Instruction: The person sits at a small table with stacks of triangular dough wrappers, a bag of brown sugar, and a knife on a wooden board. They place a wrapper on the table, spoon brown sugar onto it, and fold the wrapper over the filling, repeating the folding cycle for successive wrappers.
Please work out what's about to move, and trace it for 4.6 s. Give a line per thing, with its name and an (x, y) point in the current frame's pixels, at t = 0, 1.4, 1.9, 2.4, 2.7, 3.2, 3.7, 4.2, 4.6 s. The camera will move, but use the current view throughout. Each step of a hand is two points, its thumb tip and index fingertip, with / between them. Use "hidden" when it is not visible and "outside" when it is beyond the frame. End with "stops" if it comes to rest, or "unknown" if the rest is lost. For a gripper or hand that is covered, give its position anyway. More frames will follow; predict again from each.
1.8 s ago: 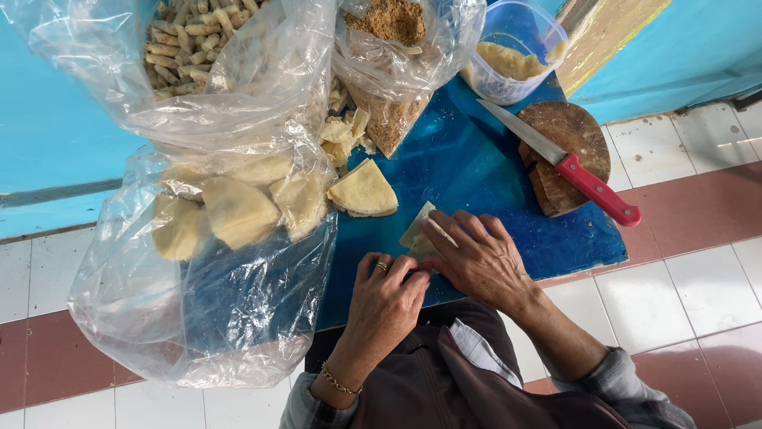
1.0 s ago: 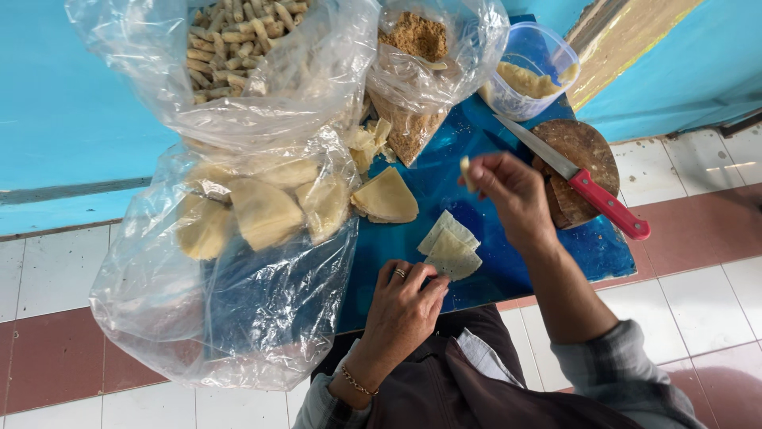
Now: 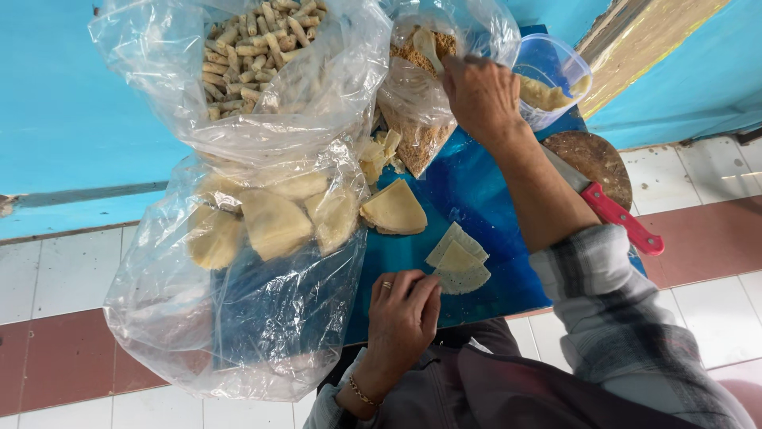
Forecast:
small pale plastic spoon: (430, 51) (439, 61) (441, 65) (444, 70) (436, 65) (454, 64) (491, 252) (488, 273) (486, 274)
left hand: (441, 291)/(440, 281) (443, 289)/(440, 280) (446, 291)/(444, 282) (451, 294)/(448, 284) (453, 294)/(450, 283) (455, 291)/(452, 283) (457, 284)/(455, 271) (476, 291)/(472, 259) (476, 291)/(471, 265)
right hand: (441, 78)/(448, 76) (470, 65)/(461, 71) (449, 69)/(448, 77) (467, 76)/(464, 82) (463, 68)/(458, 74) (495, 81)/(484, 88) (547, 261)/(536, 263) (553, 291)/(544, 280) (551, 296)/(541, 282)

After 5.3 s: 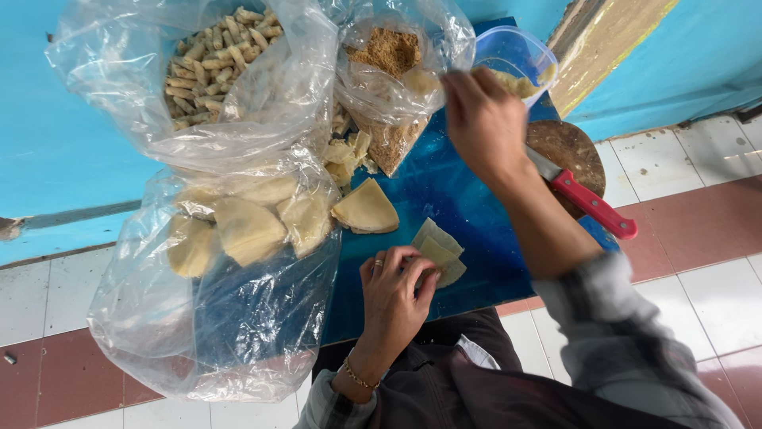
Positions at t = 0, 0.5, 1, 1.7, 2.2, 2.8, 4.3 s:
small pale plastic spoon: (426, 82) (414, 72) (448, 143) (455, 262) (457, 259) (451, 150) (403, 76)
left hand: (436, 275)/(429, 268) (399, 277)/(397, 271) (402, 277)/(398, 269) (436, 286)/(428, 249) (415, 284)/(407, 266) (413, 285)/(406, 278) outside
right hand: (452, 90)/(448, 85) (433, 63)/(425, 62) (498, 142)/(486, 142) (509, 270)/(495, 263) (509, 264)/(497, 258) (509, 151)/(496, 147) (614, 370)/(637, 370)

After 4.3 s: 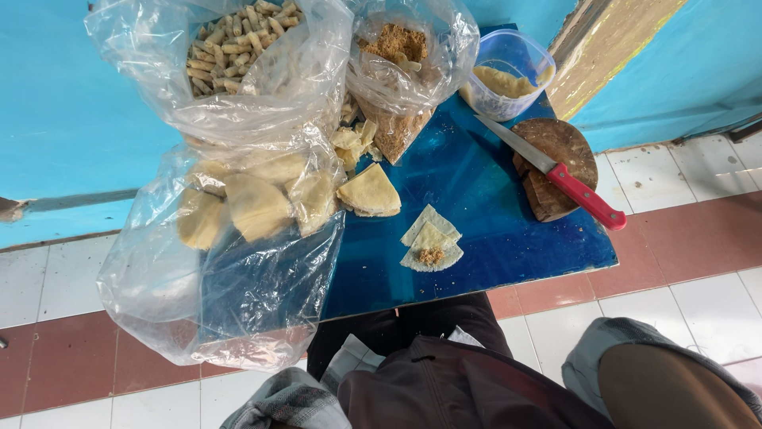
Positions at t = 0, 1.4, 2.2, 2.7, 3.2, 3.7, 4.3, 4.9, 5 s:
left hand: (415, 353)/(410, 342) (416, 349)/(413, 336) (403, 280)/(402, 265) (411, 252)/(403, 249) (424, 246)/(421, 231) (423, 245)/(423, 237) (422, 237)/(417, 232) stops
right hand: (592, 284)/(610, 274) (545, 277)/(558, 260) (462, 273)/(462, 254) (456, 247)/(461, 240) (447, 246)/(450, 234) (437, 253)/(433, 235) (432, 238)/(429, 227) stops

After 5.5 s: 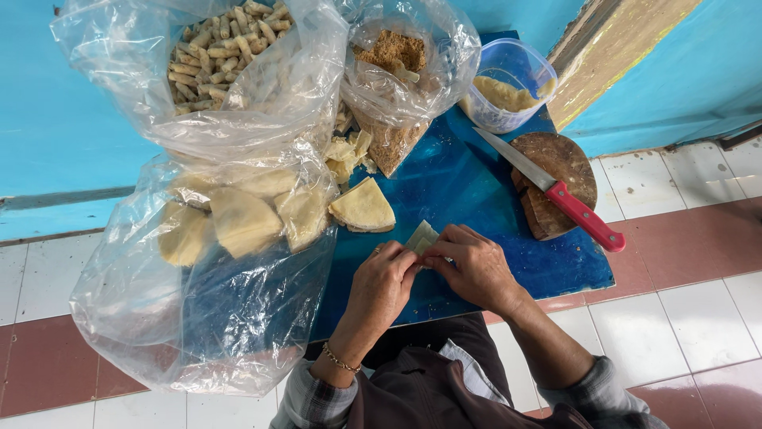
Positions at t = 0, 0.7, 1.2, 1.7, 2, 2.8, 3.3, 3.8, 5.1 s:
triangular dough wrapper: (423, 256) (420, 254) (425, 247) (424, 245) (419, 240) (410, 219) (156, 19) hidden hidden
left hand: (420, 268)/(415, 261) (414, 262)/(414, 256) (417, 259)/(416, 251) (415, 255)/(413, 247) (413, 250)/(411, 239) (399, 254)/(393, 249) (399, 256)/(386, 255) (405, 251)/(395, 255) (401, 255)/(395, 253)
right hand: (427, 262)/(427, 255) (427, 264)/(427, 252) (433, 258)/(431, 249) (435, 259)/(430, 242) (436, 261)/(425, 237) (417, 221)/(415, 209) (259, 51)/(234, 14) (445, 174)/(443, 164) (436, 72)/(427, 67)

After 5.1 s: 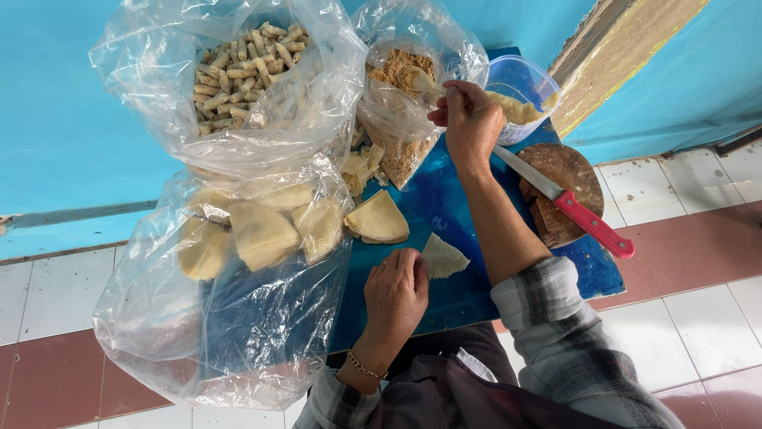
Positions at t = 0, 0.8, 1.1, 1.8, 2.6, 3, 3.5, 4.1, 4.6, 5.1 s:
small pale plastic spoon: (430, 87) (436, 90) (434, 91) (430, 94) (461, 257) (454, 257) (455, 254) (437, 68) (424, 99) (424, 99)
left hand: (423, 265)/(418, 263) (424, 267)/(419, 266) (423, 267)/(417, 266) (423, 266)/(418, 265) (423, 269)/(416, 261) (422, 267)/(414, 260) (427, 268)/(425, 257) (428, 273)/(433, 254) (417, 273)/(406, 268) (432, 274)/(425, 271)
right hand: (453, 90)/(444, 85) (456, 89)/(448, 85) (455, 92)/(447, 88) (458, 96)/(449, 92) (500, 262)/(491, 254) (495, 271)/(485, 260) (508, 265)/(497, 256) (476, 79)/(469, 74) (454, 162)/(457, 158) (472, 270)/(477, 264)

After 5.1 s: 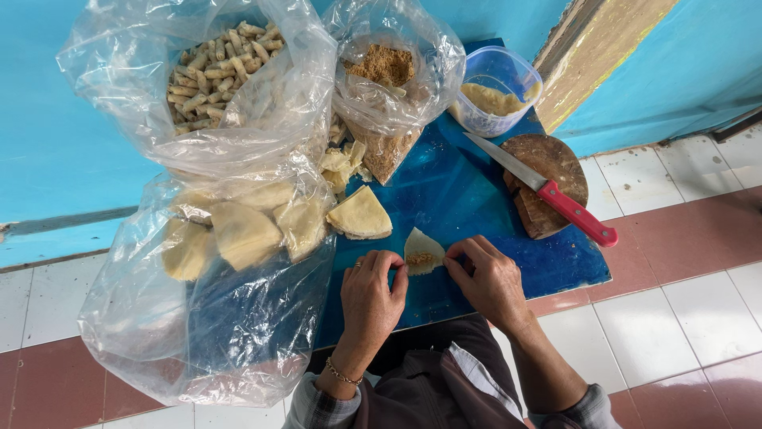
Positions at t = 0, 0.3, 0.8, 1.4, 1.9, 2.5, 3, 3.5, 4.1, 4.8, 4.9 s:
triangular dough wrapper: (423, 253) (421, 252) (420, 250) (416, 244) (415, 245) (413, 243) (412, 242) (415, 256) (412, 252) (404, 230) (403, 232)
left hand: (405, 268)/(397, 265) (412, 268)/(404, 261) (412, 273)/(414, 261) (411, 256)/(407, 252) (416, 263)/(411, 257) (409, 253)/(405, 251) (405, 254)/(403, 248) (409, 272)/(404, 264) (409, 264)/(406, 247) (374, 247)/(376, 232) (366, 249)/(369, 235)
right hand: (446, 262)/(450, 256) (440, 261)/(443, 252) (432, 276)/(427, 255) (422, 257)/(421, 247) (424, 259)/(421, 250) (419, 263)/(420, 253) (416, 258)/(418, 246) (420, 266)/(421, 256) (426, 262)/(419, 248) (397, 258)/(402, 212) (397, 248)/(398, 216)

